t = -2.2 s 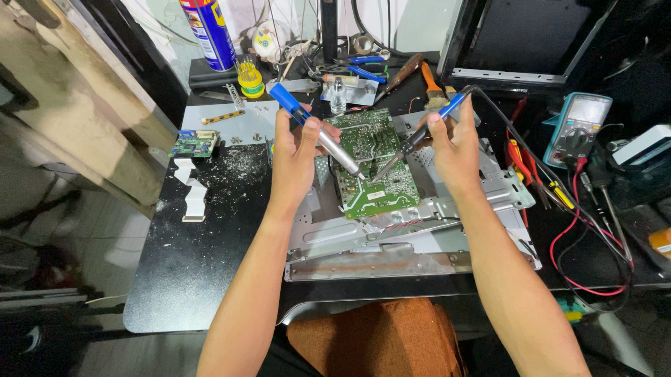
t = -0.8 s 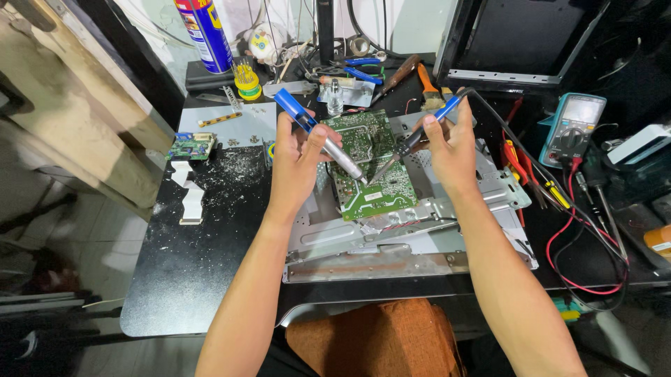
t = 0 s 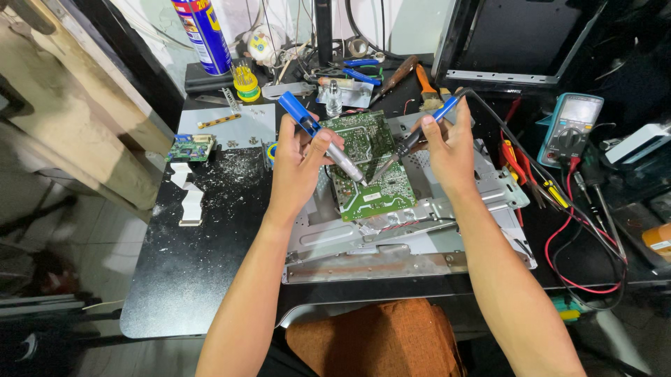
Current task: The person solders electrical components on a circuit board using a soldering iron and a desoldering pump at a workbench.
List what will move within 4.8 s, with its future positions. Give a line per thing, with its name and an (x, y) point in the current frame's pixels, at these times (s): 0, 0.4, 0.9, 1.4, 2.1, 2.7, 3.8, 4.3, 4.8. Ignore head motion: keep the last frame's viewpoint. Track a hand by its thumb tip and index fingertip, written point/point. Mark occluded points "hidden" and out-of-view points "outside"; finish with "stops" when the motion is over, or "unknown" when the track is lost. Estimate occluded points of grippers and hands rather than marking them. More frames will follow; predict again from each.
blue and silver desoldering pump: (323, 139) (325, 140) (331, 141) (286, 126) (187, 143) (195, 138) (198, 130) (271, 129) (321, 141)
blue and black soldering iron: (417, 135) (417, 136) (419, 135) (424, 130) (429, 128) (430, 129) (426, 132) (420, 135) (423, 137)
left hand: (326, 131)/(317, 122) (328, 133)/(318, 122) (340, 138)/(329, 127) (275, 117)/(274, 96) (110, 136)/(178, 146) (176, 130)/(190, 129) (193, 125)/(192, 105) (260, 121)/(261, 106) (321, 140)/(320, 124)
right hand: (425, 117)/(445, 90) (426, 119)/(448, 91) (429, 119)/(453, 90) (443, 111)/(472, 88) (443, 114)/(472, 91) (441, 113)/(470, 88) (435, 117)/(466, 89) (432, 119)/(463, 90) (433, 118)/(458, 92)

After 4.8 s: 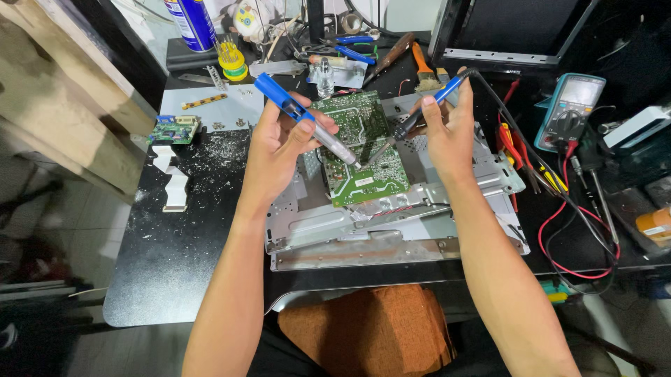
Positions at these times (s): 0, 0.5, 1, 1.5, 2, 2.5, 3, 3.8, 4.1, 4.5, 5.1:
blue and silver desoldering pump: (308, 120) (311, 124) (313, 126) (304, 120) (169, 115) (174, 122) (177, 120) (279, 112) (298, 118) (307, 122) (314, 125)
left hand: (308, 119)/(307, 102) (314, 123)/(311, 108) (316, 125)/(314, 109) (304, 118)/(302, 98) (94, 120)/(162, 103) (160, 110)/(179, 115) (165, 111)/(181, 114) (273, 112)/(279, 86) (296, 117)/(296, 91) (309, 122)/(302, 96) (319, 127)/(312, 103)
right hand: (427, 98)/(454, 70) (426, 98)/(452, 70) (427, 100)/(455, 71) (439, 96)/(472, 69) (442, 92)/(476, 68) (439, 93)/(476, 65) (440, 93)/(476, 66) (433, 98)/(457, 72) (432, 100)/(465, 68) stops

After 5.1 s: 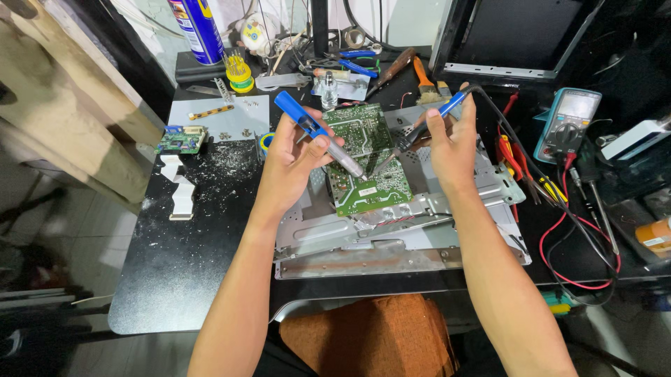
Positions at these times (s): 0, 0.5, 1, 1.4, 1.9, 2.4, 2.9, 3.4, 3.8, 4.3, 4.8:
blue and silver desoldering pump: (321, 135) (319, 137) (198, 124) (178, 132) (186, 130) (249, 119) (311, 130) (320, 134) (321, 136) stops
left hand: (325, 137)/(319, 115) (326, 141)/(319, 121) (142, 123)/(194, 103) (153, 123)/(181, 129) (184, 124)/(196, 127) (242, 111)/(239, 95) (305, 128)/(295, 111) (320, 134)/(307, 115) (324, 136)/(311, 117) (326, 138)/(313, 118) (329, 141)/(314, 122)
right hand: (433, 112)/(463, 83) (446, 107)/(482, 83) (442, 106)/(475, 82) (440, 106)/(478, 80) (442, 107)/(478, 82) (437, 110)/(471, 83) (436, 113)/(466, 84) (435, 113)/(461, 86) (435, 112)/(461, 86) (434, 112)/(467, 84) (433, 111)/(452, 90)

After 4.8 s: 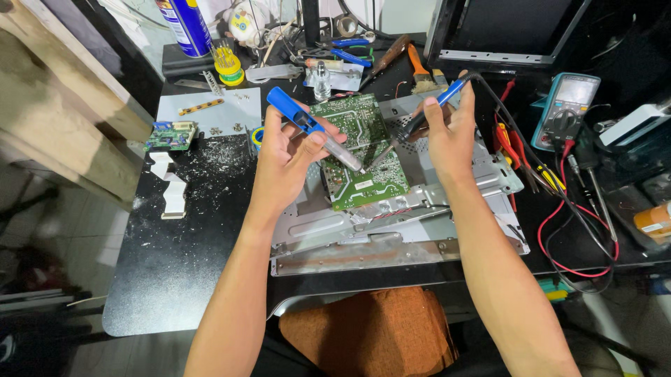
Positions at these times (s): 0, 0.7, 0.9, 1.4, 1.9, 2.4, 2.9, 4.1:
blue and silver desoldering pump: (317, 131) (317, 132) (317, 132) (317, 133) (320, 135) (311, 128) (192, 119) (208, 107)
blue and black soldering iron: (419, 120) (419, 120) (419, 120) (419, 119) (421, 119) (433, 114) stops
left hand: (321, 133)/(306, 113) (322, 135)/(308, 114) (323, 136)/(308, 114) (324, 138)/(308, 114) (327, 139)/(313, 119) (320, 132)/(309, 104) (120, 118)/(182, 98) (198, 103)/(199, 88)
right hand: (429, 99)/(449, 77) (430, 99)/(455, 72) (430, 100)/(457, 72) (430, 99)/(462, 71) (432, 98)/(465, 69) (455, 93)/(493, 71) (451, 93)/(490, 70) (446, 96)/(479, 70)

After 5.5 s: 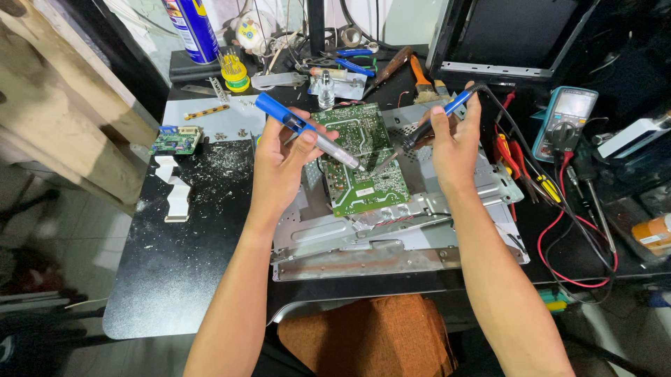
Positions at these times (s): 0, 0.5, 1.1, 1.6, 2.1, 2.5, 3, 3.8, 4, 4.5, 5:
blue and silver desoldering pump: (310, 133) (319, 137) (320, 138) (322, 140) (324, 142) (316, 138) (174, 128) (175, 127) (213, 115) (317, 134) (324, 138)
left hand: (311, 132)/(307, 117) (322, 139)/(318, 123) (324, 141)/(319, 125) (328, 144)/(322, 128) (333, 148)/(328, 131) (319, 139)/(315, 123) (113, 127)/(172, 108) (162, 121)/(174, 115) (208, 111)/(209, 99) (317, 138)/(313, 116) (326, 143)/(323, 122)
right hand: (438, 110)/(470, 84) (434, 111)/(459, 88) (434, 112)/(457, 90) (433, 111)/(454, 91) (433, 112)/(456, 90) (456, 108)/(490, 91) (449, 107)/(482, 86) (446, 106)/(479, 83) (445, 107)/(474, 83) (440, 112)/(471, 88) (436, 111)/(458, 92)

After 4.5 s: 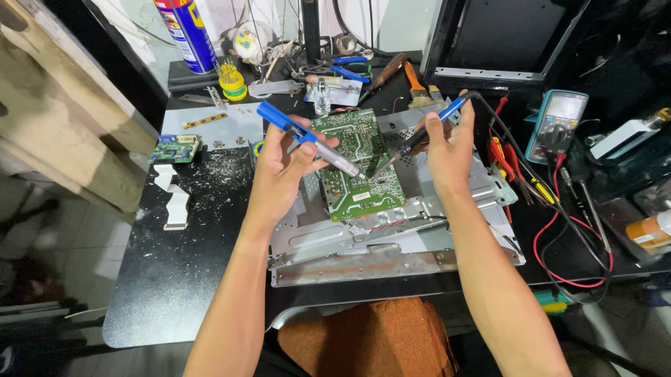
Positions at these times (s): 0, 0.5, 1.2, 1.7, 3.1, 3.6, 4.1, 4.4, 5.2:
blue and silver desoldering pump: (311, 140) (318, 144) (320, 146) (321, 147) (161, 144) (170, 140) (167, 135) (170, 129) (172, 131)
left hand: (311, 144)/(307, 123) (321, 149)/(317, 128) (326, 152)/(322, 134) (329, 154)/(325, 138) (96, 142)/(151, 137) (155, 132)/(175, 134) (155, 121)/(174, 127) (178, 120)/(188, 121) (182, 121)/(183, 114)
right hand: (432, 116)/(462, 92) (428, 115)/(450, 96) (428, 116)/(454, 94) (428, 116)/(452, 96) (444, 110)/(478, 86) (441, 109)/(475, 86) (442, 111)/(474, 88) stops

